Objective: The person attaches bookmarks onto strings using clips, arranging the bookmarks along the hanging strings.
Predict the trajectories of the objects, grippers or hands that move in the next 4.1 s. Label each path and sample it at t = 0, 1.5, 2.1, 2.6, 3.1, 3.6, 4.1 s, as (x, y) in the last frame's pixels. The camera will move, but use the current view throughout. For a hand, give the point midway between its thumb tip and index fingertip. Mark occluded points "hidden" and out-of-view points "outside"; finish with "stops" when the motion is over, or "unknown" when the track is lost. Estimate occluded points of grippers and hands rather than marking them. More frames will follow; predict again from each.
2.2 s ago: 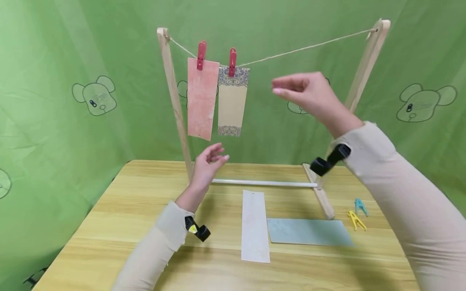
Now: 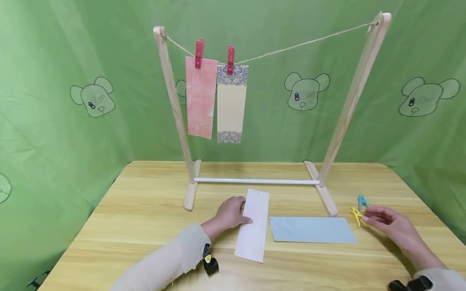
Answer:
white bookmark: (253, 225) (248, 218) (244, 210) (254, 196) (259, 181) (265, 162) (265, 142)
yellow clothespin: (358, 216) (358, 207) (339, 194) (327, 172) (314, 146) (300, 110) (292, 74)
left hand: (260, 214) (255, 209) (252, 199) (257, 186) (260, 173) (264, 155) (264, 139)
right hand: (373, 214) (373, 209) (356, 194) (337, 165) (324, 140) (311, 105) (302, 69)

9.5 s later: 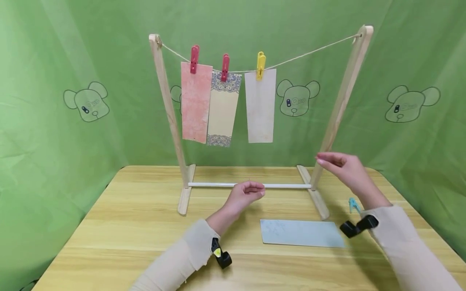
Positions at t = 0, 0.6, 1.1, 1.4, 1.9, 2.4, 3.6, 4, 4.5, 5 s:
light blue bookmark: (301, 233) (301, 233) (301, 233) (302, 233) (303, 232) (298, 231) (286, 197) (284, 161) (289, 138) (292, 123)
turquoise clothespin: (354, 205) (354, 205) (354, 205) (353, 204) (354, 205) (353, 203) (338, 161) (327, 127) (324, 88) (318, 52)
left hand: (275, 190) (283, 206) (287, 214) (288, 219) (288, 225) (283, 226) (271, 196) (269, 173) (275, 157) (279, 148)
right hand: (329, 157) (365, 191) (364, 202) (362, 204) (362, 207) (365, 206) (355, 161) (341, 125) (334, 74) (329, 39)

